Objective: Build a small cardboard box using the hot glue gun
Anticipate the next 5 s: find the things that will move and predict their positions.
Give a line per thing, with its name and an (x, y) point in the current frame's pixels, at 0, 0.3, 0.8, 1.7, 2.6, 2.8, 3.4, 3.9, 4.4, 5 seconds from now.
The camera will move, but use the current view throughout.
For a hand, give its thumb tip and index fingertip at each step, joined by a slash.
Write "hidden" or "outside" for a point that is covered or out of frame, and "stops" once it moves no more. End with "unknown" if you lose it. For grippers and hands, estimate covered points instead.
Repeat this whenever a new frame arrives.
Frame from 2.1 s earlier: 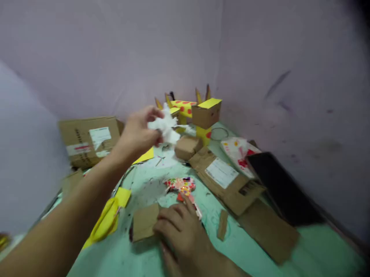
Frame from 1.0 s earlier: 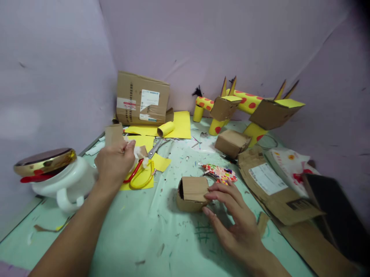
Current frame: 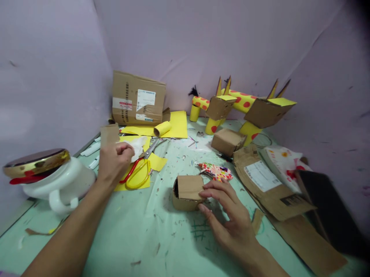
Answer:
crumpled white tissue: (135, 148) (133, 148) (133, 148) hidden (103, 124) stops
small unfinished cardboard box: (188, 192) (189, 191) (191, 190) (212, 172) (197, 187) (198, 190) (195, 192) (199, 186) (196, 189) (193, 190)
left hand: (131, 151)/(132, 159) (160, 171)/(160, 165) (183, 203)/(186, 167) unknown
right hand: (205, 204)/(201, 196) (206, 201)/(202, 194) (204, 202)/(206, 184) (212, 180)/(212, 158) (206, 197)/(203, 167) (225, 184)/(221, 168) (214, 191)/(215, 186) (224, 186)/(213, 169) (218, 187)/(208, 172) (213, 186)/(203, 173)

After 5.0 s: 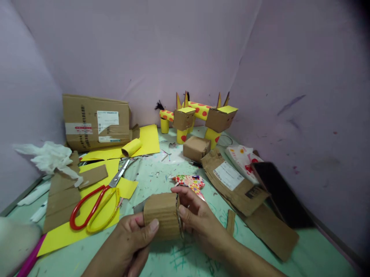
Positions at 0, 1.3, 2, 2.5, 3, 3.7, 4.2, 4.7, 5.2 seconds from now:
small unfinished cardboard box: (161, 217) (169, 220) (167, 214) (169, 213) (168, 212) (169, 210) (178, 211) (169, 215) (166, 217)
left hand: (164, 216)/(157, 242) (168, 219)/(151, 248) (163, 214)/(152, 233) (165, 217)/(152, 242) (165, 216)/(161, 234) (163, 216)/(159, 236) (161, 231)/(147, 216) (166, 231)/(159, 212) (165, 230)/(160, 218)
right hand: (178, 208)/(172, 192) (175, 212)/(174, 197) (182, 204)/(171, 184) (163, 236)/(179, 183) (164, 245)/(179, 185) (169, 234)/(179, 193) (183, 226)/(178, 191) (176, 232)/(180, 214) (177, 227)/(177, 216)

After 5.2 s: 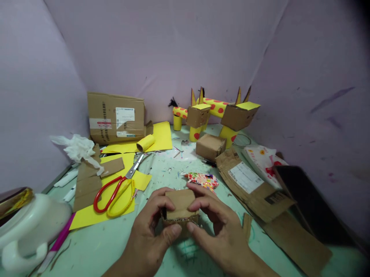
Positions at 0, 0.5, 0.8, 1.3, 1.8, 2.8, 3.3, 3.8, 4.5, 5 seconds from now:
left hand: (179, 223)/(174, 211) (176, 225)/(173, 214) (177, 225)/(174, 214) (176, 224)/(173, 216) (175, 222)/(171, 212) (175, 218)/(159, 185) (169, 217)/(173, 186) (177, 222)/(172, 194) (181, 231)/(180, 200) (178, 230)/(177, 200)
right hand: (190, 222)/(190, 212) (189, 225)/(190, 216) (190, 226)/(191, 216) (190, 226)/(191, 212) (190, 224)/(196, 216) (183, 238)/(190, 180) (192, 219)/(187, 183) (190, 225)/(186, 200) (191, 225)/(183, 196) (190, 228)/(191, 185)

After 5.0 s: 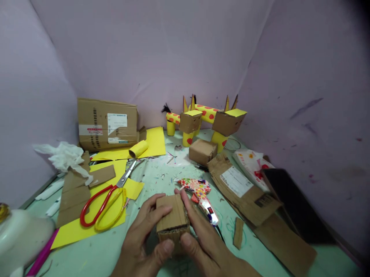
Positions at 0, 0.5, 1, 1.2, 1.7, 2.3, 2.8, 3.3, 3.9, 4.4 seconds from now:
left hand: (170, 241)/(168, 209) (170, 241)/(171, 213) (165, 234)/(163, 206) (166, 235)/(164, 207) (163, 236)/(164, 210) (163, 237)/(165, 211) (161, 238)/(165, 211) (163, 237)/(167, 211) (164, 236)/(167, 214) unknown
right hand: (181, 239)/(183, 192) (181, 234)/(189, 187) (182, 232)/(184, 208) (181, 230)/(181, 213) (180, 230)/(180, 213) (180, 231)/(178, 217) (182, 233)/(181, 218) (181, 230)/(179, 222) (178, 238)/(179, 229) (181, 230)/(175, 210)

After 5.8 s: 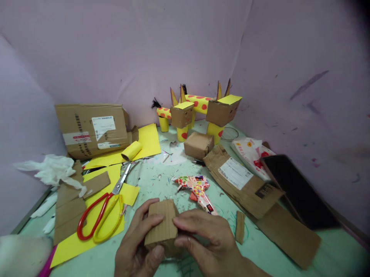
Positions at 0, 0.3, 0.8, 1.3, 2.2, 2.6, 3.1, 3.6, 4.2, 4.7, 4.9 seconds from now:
small unfinished cardboard box: (162, 227) (163, 227) (165, 229) (166, 230) (170, 232) (178, 229) (179, 228) (166, 214) (177, 229) stops
left hand: (161, 244)/(162, 219) (160, 240)/(160, 215) (160, 239)/(161, 214) (162, 238)/(160, 216) (162, 239)/(158, 213) (163, 240)/(166, 211) (173, 243)/(166, 201) (156, 227)/(147, 193) (164, 250)/(163, 202) (154, 249)/(167, 211) (156, 255)/(167, 214)
right hand: (179, 237)/(170, 227) (180, 235)/(180, 237) (174, 239)/(173, 222) (175, 241)/(174, 229) (167, 254)/(178, 194) (168, 259)/(174, 199) (177, 252)/(174, 194) (197, 209)/(195, 184) (177, 222)/(177, 228) (177, 219)/(179, 228) (178, 217)/(181, 225)

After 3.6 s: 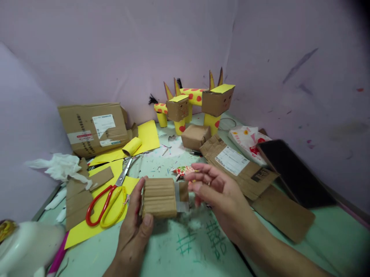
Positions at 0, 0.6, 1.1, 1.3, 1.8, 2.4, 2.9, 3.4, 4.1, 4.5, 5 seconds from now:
small unfinished cardboard box: (162, 198) (173, 210) (173, 212) (173, 210) (175, 210) (174, 205) (174, 206) stops
left hand: (152, 208)/(145, 181) (160, 226)/(160, 188) (150, 224)/(162, 194) (151, 229)/(161, 196) (161, 243)/(166, 197) (160, 243)/(167, 199) (160, 246)/(166, 201) (162, 249)/(166, 202) (155, 209)/(155, 190) (160, 214)/(156, 193) (156, 218)/(152, 196)
right hand: (189, 189)/(189, 169) (172, 204)/(173, 209) (174, 202)/(175, 210) (175, 201)/(177, 207) (176, 203)/(180, 210) (172, 198)/(177, 204) (171, 200)/(176, 203) (176, 201)/(176, 204) (171, 197)/(173, 201) (172, 198)/(172, 204) (171, 198)/(175, 208)

